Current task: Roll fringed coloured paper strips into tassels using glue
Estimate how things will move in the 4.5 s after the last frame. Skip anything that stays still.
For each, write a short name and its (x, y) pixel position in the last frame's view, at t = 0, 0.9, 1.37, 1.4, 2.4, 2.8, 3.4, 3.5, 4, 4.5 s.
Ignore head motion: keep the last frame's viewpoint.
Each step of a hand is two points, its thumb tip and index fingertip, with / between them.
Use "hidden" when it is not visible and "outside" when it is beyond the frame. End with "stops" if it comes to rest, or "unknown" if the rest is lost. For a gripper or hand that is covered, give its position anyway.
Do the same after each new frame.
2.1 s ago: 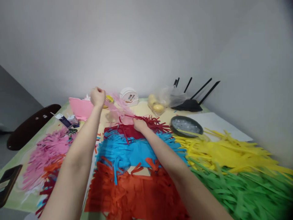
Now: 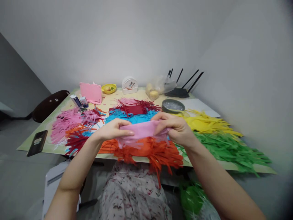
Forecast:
pink fringed paper strip: (142, 130) (140, 133) (141, 134) (141, 134) (140, 133) (140, 132) (140, 135) (140, 135) (140, 134) (142, 143)
left hand: (133, 134)/(133, 132) (131, 131)/(129, 134) (129, 133)/(129, 136) (129, 132)/(129, 136) (132, 132)/(130, 132) (130, 132)/(130, 134) (133, 135)/(130, 136) (133, 134)/(131, 135) (131, 134)/(132, 138) (140, 143)/(141, 147)
right hand: (160, 128)/(154, 137) (148, 133)/(149, 134) (155, 135)/(155, 139) (155, 135)/(155, 139) (151, 134)/(151, 135) (152, 134)/(149, 136) (149, 135)/(150, 137) (149, 135)/(149, 135) (151, 137)/(148, 137) (152, 147)/(143, 148)

